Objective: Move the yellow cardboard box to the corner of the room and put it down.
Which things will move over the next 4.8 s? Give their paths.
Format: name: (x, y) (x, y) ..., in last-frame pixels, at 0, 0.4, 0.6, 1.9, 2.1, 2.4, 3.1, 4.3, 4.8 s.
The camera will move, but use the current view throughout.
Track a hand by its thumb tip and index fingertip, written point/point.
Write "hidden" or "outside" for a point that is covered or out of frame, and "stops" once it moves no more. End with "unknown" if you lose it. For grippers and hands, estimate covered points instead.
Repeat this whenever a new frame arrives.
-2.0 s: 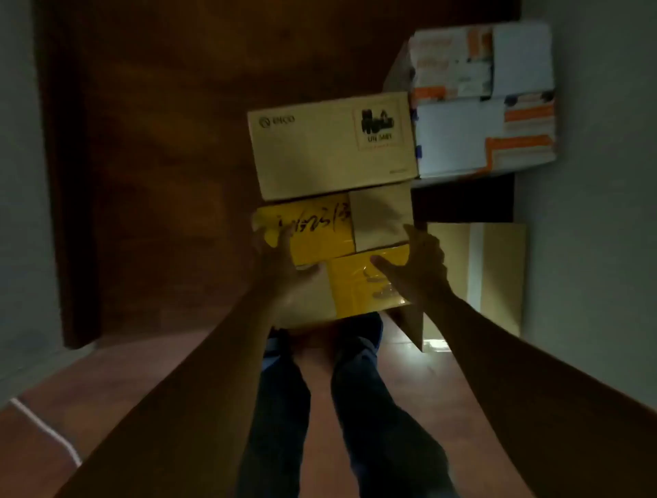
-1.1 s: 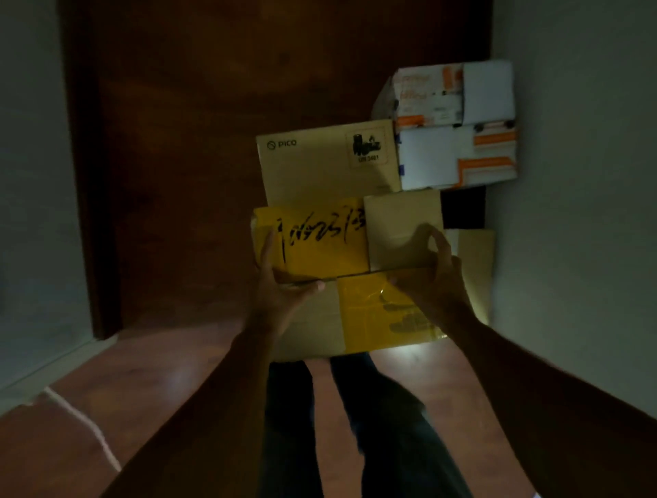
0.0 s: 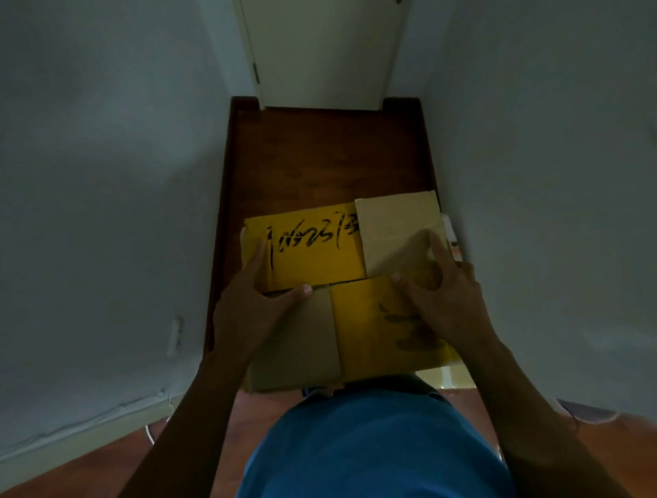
cardboard box with yellow flaps: (349, 285) (331, 224) (308, 193) (286, 0) outside outside outside (268, 37) (259, 113)
left hand: (310, 287)/(258, 236) (296, 216)/(242, 180) (272, 176)/(223, 149) outside outside outside outside (262, 40)/(244, 58) (256, 119)/(242, 128)
right hand: (396, 273)/(434, 228) (374, 205)/(405, 167) (349, 172)/(378, 138) outside outside outside outside (266, 18)/(254, 14) (257, 102)/(252, 92)

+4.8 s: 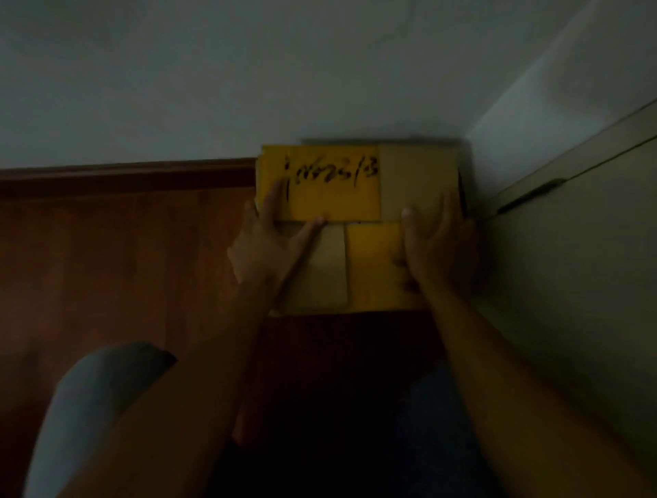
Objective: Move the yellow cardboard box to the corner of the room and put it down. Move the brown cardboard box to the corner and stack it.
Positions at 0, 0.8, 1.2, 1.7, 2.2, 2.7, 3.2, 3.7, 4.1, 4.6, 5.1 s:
cardboard box with yellow flaps: (361, 225) (369, 207) (401, 211) (397, 223) (370, 253) stops
brown PICO cardboard box: outside outside outside outside outside outside outside outside outside (86, 312) (92, 308)
left hand: (320, 217)/(279, 177) (332, 198)/(288, 158) (383, 204)/(344, 159) (361, 222)/(326, 169) (18, 389)/outside outside outside outside outside (26, 303)/(23, 273) outside
right hand: (410, 212)/(453, 192) (417, 190)/(438, 170) (437, 204)/(474, 171) (437, 202)/(456, 182) (186, 294)/(197, 241) outside outside outside outside (182, 278)/(168, 248) (141, 251)/(180, 190)

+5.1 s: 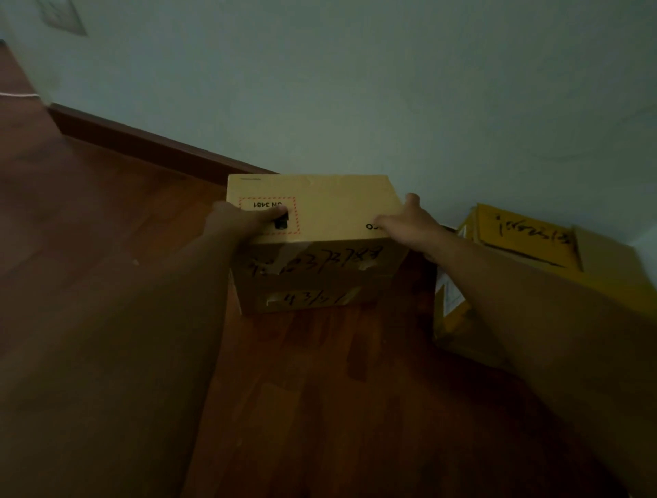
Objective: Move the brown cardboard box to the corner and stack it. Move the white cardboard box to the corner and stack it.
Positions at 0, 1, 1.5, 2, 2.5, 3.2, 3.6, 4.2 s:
brown PICO cardboard box: (318, 240) (345, 253) (338, 287) (354, 268) (380, 249) (385, 251) (378, 264) (378, 264)
left hand: (288, 205)/(236, 213) (279, 261)/(243, 208) (275, 267)/(269, 221) (292, 284)/(289, 227) (345, 274)/(333, 215) (345, 274)/(342, 225) (181, 243)/(173, 215) outside
right hand: (377, 215)/(413, 194) (411, 243)/(434, 240) (393, 266)/(407, 234) (393, 302)/(408, 255) (392, 293)/(416, 242) (400, 282)/(413, 257) (267, 249)/(282, 246) outside

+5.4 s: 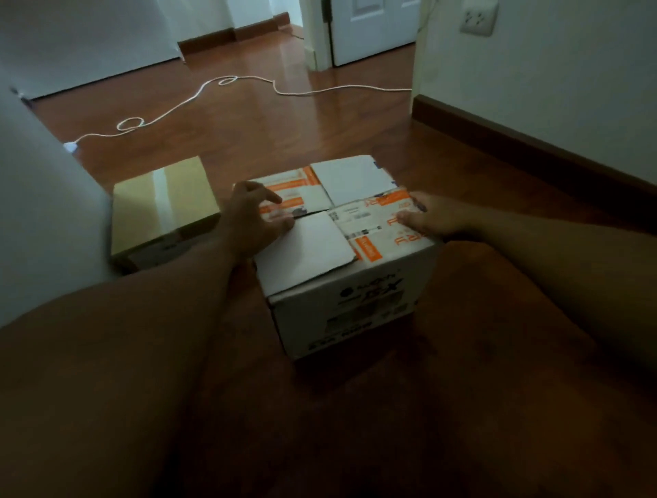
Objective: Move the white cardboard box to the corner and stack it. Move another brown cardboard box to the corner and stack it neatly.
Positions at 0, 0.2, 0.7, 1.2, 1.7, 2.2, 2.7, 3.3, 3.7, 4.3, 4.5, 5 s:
white cardboard box with orange tape: (334, 252) (412, 234) (495, 222) (495, 222) (610, 184) outside hidden hidden hidden hidden hidden hidden
left hand: (291, 225)/(278, 203) (364, 210)/(353, 190) (453, 188)/(436, 173) (446, 182)/(423, 160) (559, 84)/(544, 99) outside unknown
right hand: (397, 216)/(396, 208) (475, 203)/(477, 200) (583, 195)/(582, 183) (581, 265)/(594, 183) outside outside unknown

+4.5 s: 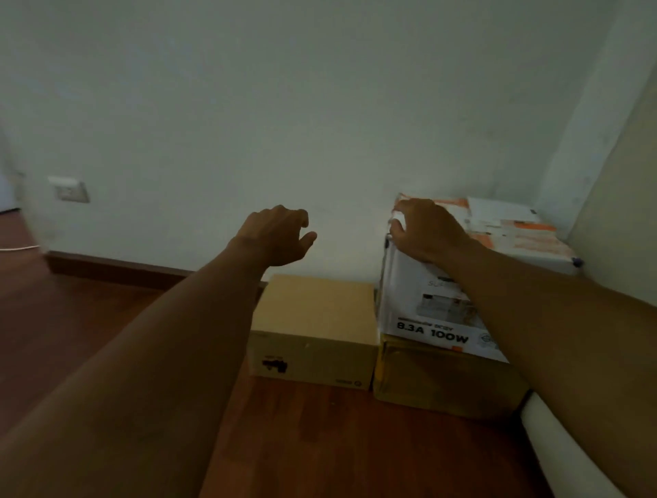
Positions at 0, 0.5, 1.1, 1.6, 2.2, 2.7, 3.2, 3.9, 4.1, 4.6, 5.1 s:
brown PICO box with white tape: outside outside outside outside hidden outside outside (104, 326) (107, 321) (186, 268) (273, 274)
left hand: (316, 234)/(305, 222) (23, 248)/(18, 246) outside outside outside outside outside (59, 366)/(46, 322) (63, 326)/(49, 298) (141, 256)/(121, 229) (230, 270)/(216, 243)
right hand: (395, 219)/(401, 216) (117, 237)/(134, 230) outside outside outside outside (29, 391)/(49, 348) (157, 333)/(182, 297) (163, 308)/(188, 283) (237, 254)/(258, 236) (314, 256)/(335, 251)

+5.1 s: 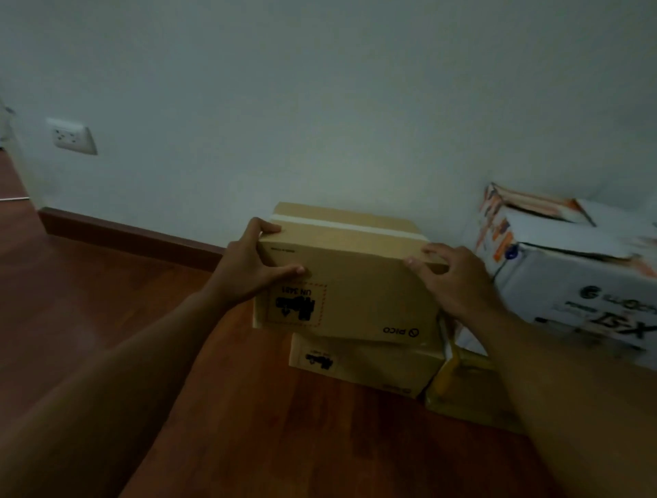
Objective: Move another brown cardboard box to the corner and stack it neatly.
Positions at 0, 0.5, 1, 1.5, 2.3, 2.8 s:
white cardboard box with orange tape: (570, 282) (570, 282) (570, 282) (633, 304) (626, 303) (625, 295)
brown PICO box with white tape: (349, 277) (390, 265) (389, 264) (393, 271) stops
left hand: (301, 271)/(279, 233) (340, 280)/(341, 237) (357, 279)/(353, 232) (400, 305)/(400, 254) (399, 307)/(403, 253) (388, 270)/(389, 245)
right hand: (406, 260)/(422, 252) (394, 280)/(420, 247) (395, 271)/(420, 238) (515, 245)/(544, 226) (523, 260)/(557, 232) (482, 232)/(483, 217)

